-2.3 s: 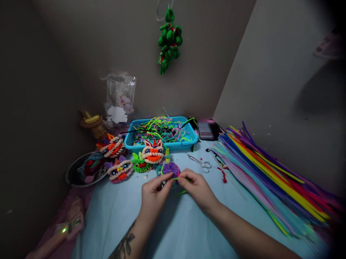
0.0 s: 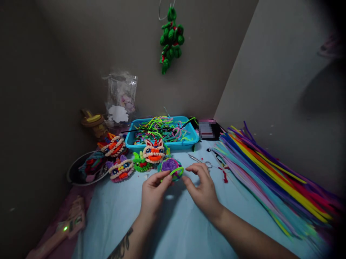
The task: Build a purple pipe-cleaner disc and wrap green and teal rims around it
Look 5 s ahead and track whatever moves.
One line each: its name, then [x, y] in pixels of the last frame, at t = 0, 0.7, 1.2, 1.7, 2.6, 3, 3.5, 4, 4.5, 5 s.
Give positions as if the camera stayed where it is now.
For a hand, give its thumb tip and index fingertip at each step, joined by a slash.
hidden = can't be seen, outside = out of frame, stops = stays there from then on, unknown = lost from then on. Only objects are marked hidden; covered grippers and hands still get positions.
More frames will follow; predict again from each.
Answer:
left hand: [173, 177]/[170, 172] [171, 177]/[170, 173] [173, 177]/[173, 173] [167, 175]/[177, 173] [174, 181]/[177, 174] [173, 180]/[175, 175] [174, 182]/[173, 176] [176, 183]/[176, 177] stops
right hand: [186, 176]/[186, 171] [180, 185]/[172, 178] [182, 183]/[174, 181] [181, 182]/[177, 184] [182, 200]/[172, 204] [186, 176]/[184, 175] [181, 176]/[180, 176] [182, 175]/[180, 177] [178, 178]/[180, 181] [180, 175]/[180, 182]

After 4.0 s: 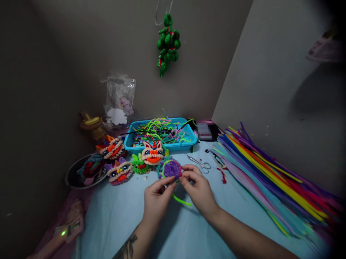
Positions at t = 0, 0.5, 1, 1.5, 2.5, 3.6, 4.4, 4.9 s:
purple pipe-cleaner disc with green and teal rims: [171, 170] [172, 173] [174, 173] [168, 170] [173, 171] [173, 172] [177, 173] [175, 179]
left hand: [175, 185]/[174, 179] [174, 183]/[173, 180] [176, 184]/[176, 180] [170, 179]/[168, 176] [171, 180]/[168, 176] [172, 178]/[163, 174] [171, 177]/[166, 172] [179, 187]/[170, 167]
right hand: [180, 177]/[178, 179] [177, 180]/[178, 183] [179, 177]/[179, 184] [173, 191]/[174, 185] [179, 177]/[178, 178] [183, 175]/[184, 176] [184, 170]/[185, 178] [181, 178]/[180, 172]

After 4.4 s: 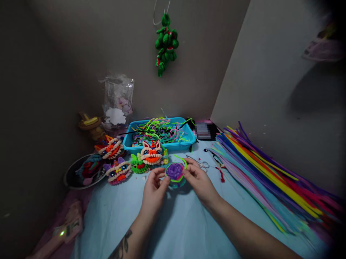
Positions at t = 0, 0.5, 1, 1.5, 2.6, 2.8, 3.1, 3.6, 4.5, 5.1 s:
left hand: [170, 176]/[164, 172] [178, 186]/[169, 166] [173, 181]/[165, 165] [173, 182]/[171, 166] [171, 179]/[165, 166] [176, 180]/[168, 169] [170, 175]/[165, 165] [167, 175]/[165, 166] [169, 175]/[164, 165] [175, 182]/[172, 171]
right hand: [183, 169]/[184, 177] [180, 177]/[179, 171] [177, 181]/[180, 188] [177, 180]/[179, 188] [180, 174]/[180, 178] [181, 173]/[181, 175] [177, 179]/[176, 182] [172, 185]/[168, 179] [180, 173]/[181, 177] [181, 172]/[179, 178]

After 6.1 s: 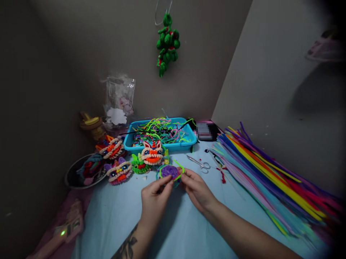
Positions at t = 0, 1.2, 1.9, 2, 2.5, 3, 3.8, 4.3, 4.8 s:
purple pipe-cleaner disc with green and teal rims: [169, 174] [177, 168] [178, 168] [178, 169] [175, 172] [178, 168] [168, 171] [171, 173] [168, 173]
left hand: [171, 182]/[172, 177] [179, 183]/[174, 181] [173, 179]/[172, 184] [167, 176]/[164, 173] [166, 175]/[164, 167] [162, 174]/[158, 169] [170, 179]/[169, 172] stops
right hand: [180, 173]/[175, 171] [186, 166]/[182, 168] [188, 167]/[185, 170] [187, 167]/[184, 170] [184, 169]/[181, 171] [188, 167]/[183, 170] [182, 172]/[179, 178] [186, 173]/[182, 172] [185, 172]/[184, 172]

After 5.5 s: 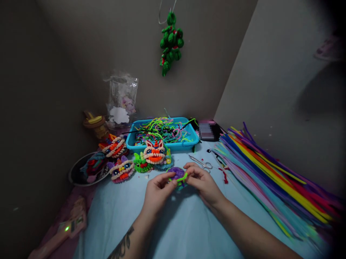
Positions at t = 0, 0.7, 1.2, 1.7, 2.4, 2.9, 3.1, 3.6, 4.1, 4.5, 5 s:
purple pipe-cleaner disc with green and teal rims: [177, 176] [176, 173] [178, 173] [175, 172] [174, 172] [171, 170] [169, 170] [173, 170] [174, 171] [174, 172] [170, 170]
left hand: [178, 181]/[175, 175] [178, 180]/[175, 174] [178, 182]/[178, 174] [177, 181]/[173, 172] [176, 180]/[174, 174] [174, 177]/[171, 172] [172, 177]/[169, 172] [176, 181]/[174, 177] [178, 182]/[176, 178] [178, 181]/[176, 177] [174, 178]/[171, 173]
right hand: [183, 177]/[187, 178] [179, 181]/[179, 180] [175, 186]/[177, 168] [181, 177]/[188, 176] [181, 182]/[177, 181] [180, 197]/[169, 202] [186, 177]/[185, 177] [182, 175]/[184, 174] [180, 176]/[181, 178] [181, 176]/[181, 181] [181, 180]/[180, 181]

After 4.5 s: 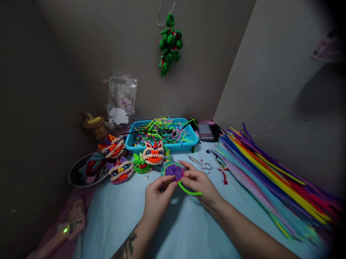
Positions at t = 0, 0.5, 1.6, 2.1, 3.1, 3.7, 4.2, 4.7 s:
left hand: [177, 182]/[175, 178] [173, 179]/[170, 174] [172, 179]/[168, 174] [177, 184]/[177, 180] [177, 184]/[172, 181] [175, 184]/[172, 174] [177, 186]/[170, 177] [176, 187]/[176, 174]
right hand: [180, 177]/[180, 182] [181, 181]/[180, 182] [185, 176]/[181, 173] [184, 175]/[186, 181] [187, 169]/[188, 175] [190, 167]/[187, 174] [186, 169]/[182, 177] [186, 169]/[184, 177]

